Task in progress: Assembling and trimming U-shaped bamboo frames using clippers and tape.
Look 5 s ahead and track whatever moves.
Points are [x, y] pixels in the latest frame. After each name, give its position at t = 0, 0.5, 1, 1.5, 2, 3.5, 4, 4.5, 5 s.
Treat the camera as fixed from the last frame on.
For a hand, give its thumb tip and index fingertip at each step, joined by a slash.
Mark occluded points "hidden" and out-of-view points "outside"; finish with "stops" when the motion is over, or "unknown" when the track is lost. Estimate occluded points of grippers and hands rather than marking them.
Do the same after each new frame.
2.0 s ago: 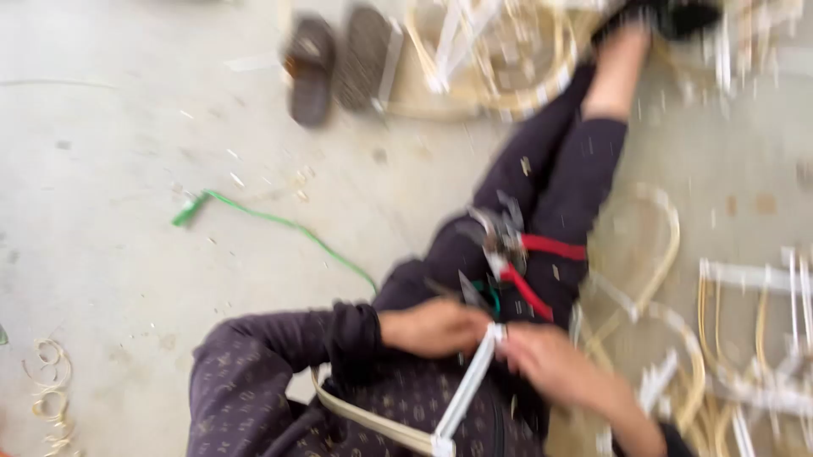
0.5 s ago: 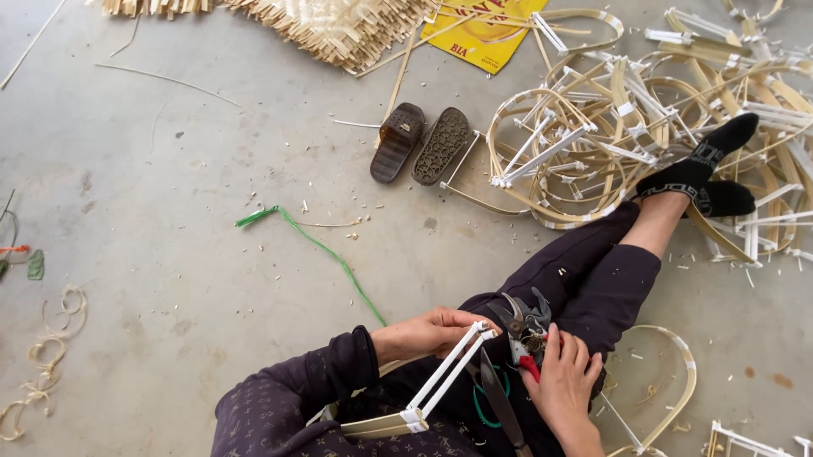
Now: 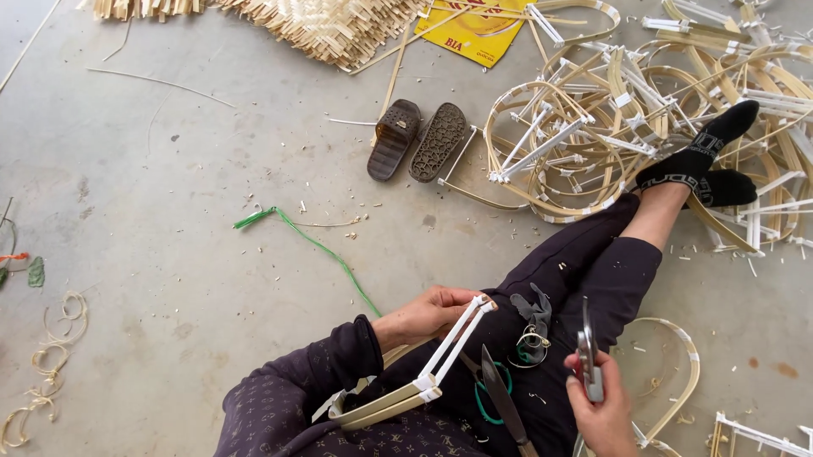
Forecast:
U-shaped bamboo frame with white taped crossbars: [422, 374] [440, 391] [434, 387] [439, 412] [449, 419] [498, 333] [533, 343] [544, 349] [556, 347]
red-handled pruning shears: [588, 355] [580, 379] [585, 389] [562, 391] [560, 395] [584, 329] [605, 327] stops
left hand: [476, 310]/[494, 308] [498, 325]/[517, 324] [494, 317]/[516, 319] [513, 343]/[534, 341] [521, 366]/[542, 367] [506, 268]/[522, 250] [542, 319]/[556, 301] [497, 377]/[500, 366] [466, 259]/[465, 261]
right hand: [572, 377]/[580, 354] [553, 384]/[566, 361] [551, 404]/[567, 372] [543, 406]/[564, 384] [536, 410]/[567, 375] [559, 347]/[596, 328] [548, 342]/[547, 330] [561, 349]/[559, 340] [570, 355]/[566, 352]

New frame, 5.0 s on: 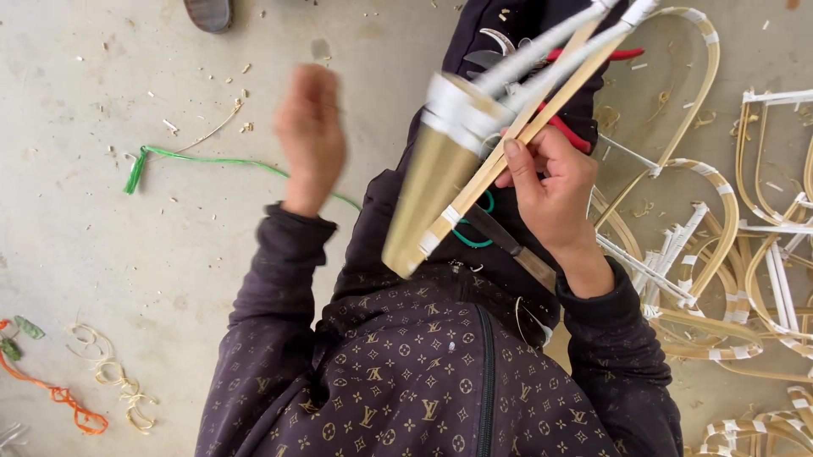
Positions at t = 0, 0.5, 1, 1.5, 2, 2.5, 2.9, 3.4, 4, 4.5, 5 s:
U-shaped bamboo frame with white taped crossbars: [489, 140] [476, 154] [511, 160] [451, 135] [494, 161] [528, 215] [492, 269] [502, 269] [506, 314] [505, 324] [548, 296]
wooden-handled knife: [514, 248] [514, 248] [514, 248] [514, 248] [488, 240] [469, 269] [443, 270] [444, 257] [455, 271] [454, 275] [447, 263]
left hand: [330, 81]/[333, 84] [468, 197]/[465, 187] [332, 79]/[328, 84] [422, 213]/[431, 231] [410, 206]/[429, 191] [440, 232]/[459, 225] [403, 264]/[424, 255] [407, 244]/[424, 240] [405, 264]/[427, 256] [394, 278]/[416, 275] [427, 253]/[451, 246]
right hand: [508, 142]/[505, 138] [487, 158]/[487, 160] [503, 168]/[499, 159] [478, 195]/[491, 163] [487, 226]/[481, 208] [458, 248]/[455, 211] [442, 264]/[429, 250] [445, 257]/[440, 220] [457, 257]/[445, 250] [460, 266]/[450, 260] [457, 264]/[454, 228]

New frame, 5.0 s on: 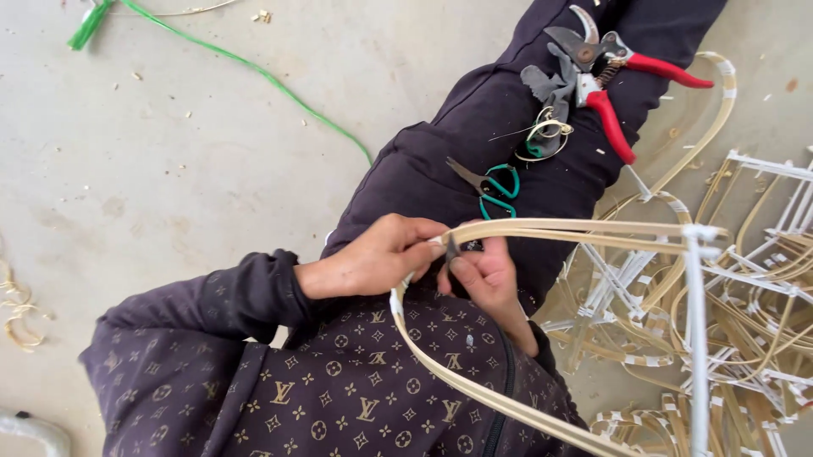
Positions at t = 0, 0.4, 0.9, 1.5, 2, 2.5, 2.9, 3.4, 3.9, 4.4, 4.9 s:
U-shaped bamboo frame with white taped crossbars: [559, 324] [510, 331] [506, 322] [527, 332] [566, 320] [492, 320] [532, 326] [501, 323] [453, 331] [524, 320] [436, 332]
wooden-handled knife: [455, 260] [465, 264] [502, 266] [466, 273] [470, 269] [502, 270] [471, 271] [472, 264] [509, 273] [471, 270] [502, 280]
left hand: [440, 246]/[464, 244] [396, 260]/[420, 253] [410, 246]/[430, 245] [438, 248]/[466, 240] [458, 237]/[481, 235] [414, 241]/[437, 240] [457, 241]/[482, 240] [431, 234]/[452, 234] [393, 250]/[416, 249] [449, 242]/[469, 245] [379, 257]/[401, 261]
right hand: [458, 262]/[464, 223] [471, 257]/[464, 237] [512, 248]/[507, 221] [473, 255]/[465, 237] [477, 253]/[482, 219] [506, 247]/[502, 226] [476, 254]/[472, 233] [469, 254]/[460, 262] [508, 245]/[508, 228] [472, 255]/[471, 235] [509, 256]/[497, 237]

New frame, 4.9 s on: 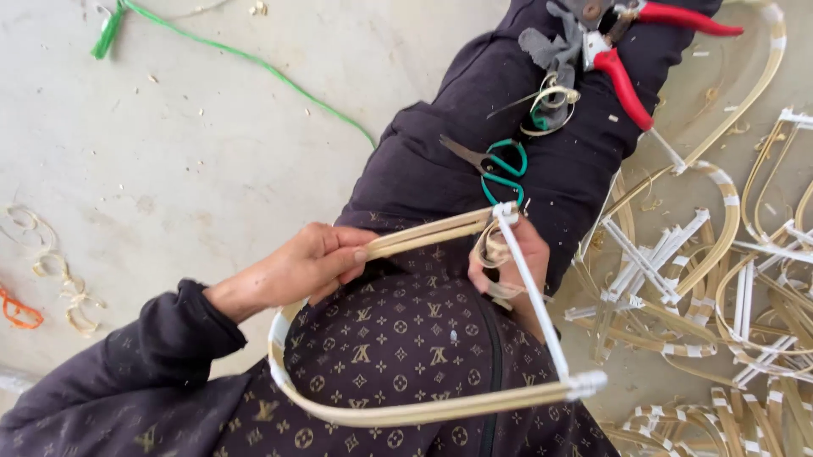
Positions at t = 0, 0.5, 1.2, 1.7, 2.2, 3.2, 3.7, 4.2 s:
U-shaped bamboo frame with white taped crossbars: [426, 324] [444, 316] [458, 249] [451, 90] [444, 50] [557, 139] [606, 161] [607, 210]
wooden-handled knife: [492, 267] [478, 260] [506, 228] [572, 153] [657, 92] [633, 168] [532, 285] [510, 219]
left hand: [363, 251]/[388, 254] [379, 240]/[408, 239] [390, 221]/[412, 224] [432, 179]/[455, 190] [446, 143]/[474, 138] [420, 149]/[444, 150] [458, 139]/[486, 132] [458, 147]/[487, 142]
right hand: [500, 241]/[488, 222] [487, 238]/[483, 212] [485, 226]/[514, 210] [552, 150]/[570, 97] outside [663, 109]/[614, 78] [497, 210]/[498, 156] [503, 192]/[497, 162]

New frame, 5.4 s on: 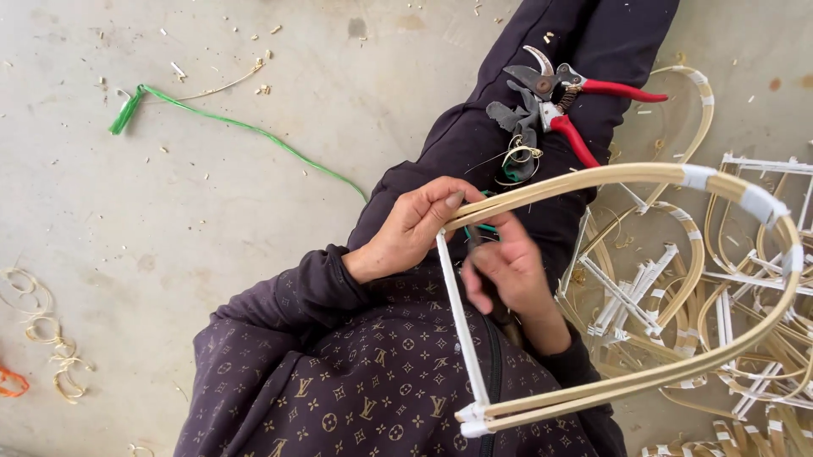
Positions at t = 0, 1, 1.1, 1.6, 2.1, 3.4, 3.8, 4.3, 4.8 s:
U-shaped bamboo frame with white taped crossbars: [610, 292] [550, 281] [545, 288] [506, 207] [534, 119] [553, 185] [556, 224] [569, 265] [538, 287]
wooden-handled knife: [495, 292] [563, 268] [552, 276] [571, 277] [536, 277] [548, 294] [488, 251] [478, 246] [476, 249]
left hand: [459, 198]/[482, 202] [417, 205]/[440, 209] [414, 206]/[436, 212] [396, 206]/[419, 218] [401, 167]/[499, 169] [462, 196]/[471, 203] [462, 189]/[474, 199] [469, 201]/[480, 213] [444, 218]/[459, 226]
right hand: [477, 252]/[473, 207] [583, 203]/[598, 166] [563, 213]/[581, 175] [583, 181]/[631, 130] [517, 190]/[500, 181] [527, 197]/[525, 192] [480, 227]/[485, 200] [479, 234]/[487, 202] [474, 242]/[471, 223]

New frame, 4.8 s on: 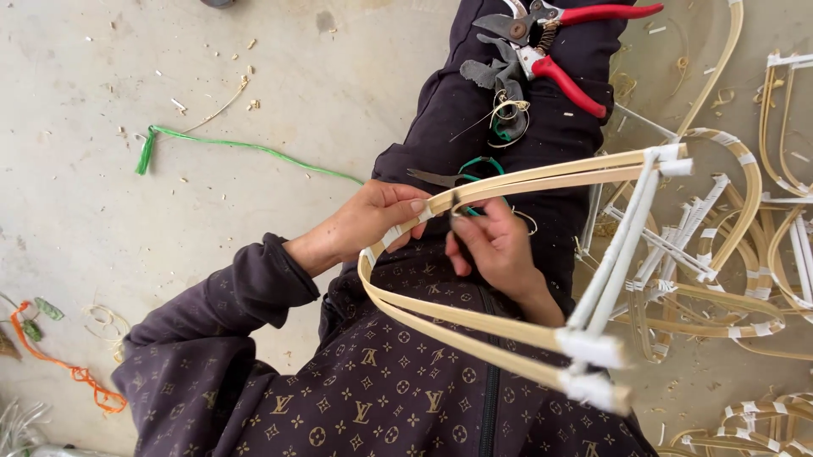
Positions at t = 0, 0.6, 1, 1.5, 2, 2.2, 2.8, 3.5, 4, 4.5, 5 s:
U-shaped bamboo frame with white taped crossbars: [533, 260] [566, 292] [577, 301] [524, 273] [566, 294] [538, 276] [545, 299] [571, 279] [526, 285] [556, 301] [465, 306]
wooden-handled knife: [462, 231] [459, 229] [465, 235] [509, 243] [454, 235] [483, 237] [450, 247] [483, 242] [486, 243] [460, 247] [508, 245]
left hand: [422, 204]/[442, 210] [437, 198]/[456, 201] [447, 218]/[469, 219] [399, 233]/[413, 242] [431, 219]/[456, 219] [410, 240]/[434, 233] [407, 239]/[434, 235] [438, 216]/[461, 217] [405, 249]/[432, 245] [429, 236]/[454, 229] [369, 261]/[395, 254]
right hand: [457, 223]/[453, 204] [460, 222]/[458, 194] [465, 228]/[467, 195] [509, 212]/[504, 208] [458, 227]/[460, 193] [480, 218]/[478, 202] [456, 229]/[451, 213] [479, 227]/[483, 186] [476, 232]/[474, 241] [464, 243]/[466, 210] [508, 219]/[506, 207]

